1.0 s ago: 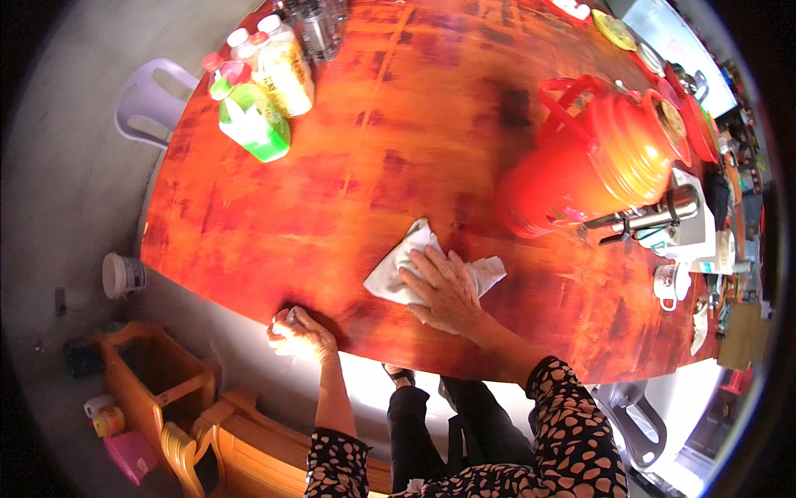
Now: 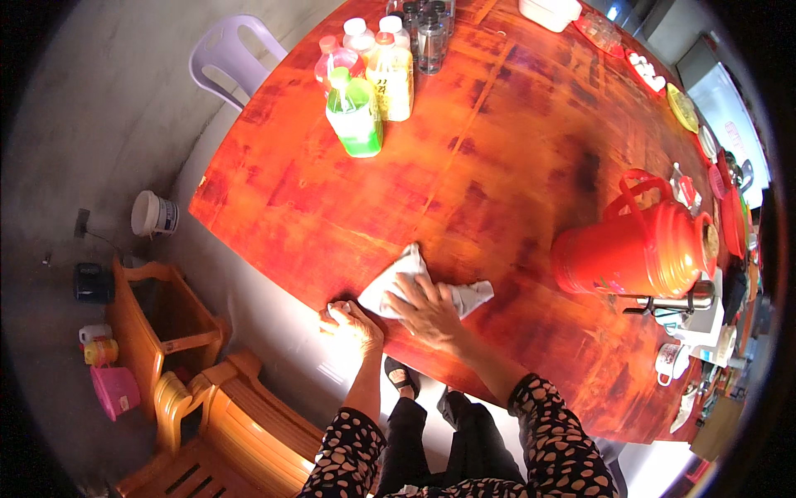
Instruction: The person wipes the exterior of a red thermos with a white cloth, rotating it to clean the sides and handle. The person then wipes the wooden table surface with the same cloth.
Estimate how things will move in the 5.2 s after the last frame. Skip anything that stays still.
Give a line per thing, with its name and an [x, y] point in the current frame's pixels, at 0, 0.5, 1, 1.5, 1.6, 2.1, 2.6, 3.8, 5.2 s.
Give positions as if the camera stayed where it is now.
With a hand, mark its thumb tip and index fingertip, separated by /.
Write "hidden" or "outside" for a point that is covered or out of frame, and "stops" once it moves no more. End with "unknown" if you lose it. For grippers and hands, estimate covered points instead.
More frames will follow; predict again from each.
white cloth: [404, 281] [507, 321] [405, 282] [540, 313] [563, 326] [575, 373] [590, 415] [637, 396] [587, 389]
small crumpled white scrap: hidden hidden hidden [410, 357] [424, 357] [445, 362] [499, 357] [580, 373] [567, 359]
left hand: [346, 305]/[339, 306] [352, 325]/[343, 324] [357, 364]/[340, 360] [422, 360]/[411, 354] [436, 360]/[424, 353] [455, 365]/[450, 357] [492, 361]/[506, 354] [573, 379]/[586, 374] [554, 370]/[580, 352]
right hand: [406, 316]/[392, 294] [478, 343]/[498, 317] [394, 311]/[394, 285] [522, 333]/[542, 316] [543, 341]/[565, 327] [551, 387]/[572, 379] [571, 417]/[589, 416] [625, 404]/[637, 397] [573, 402]/[589, 387]

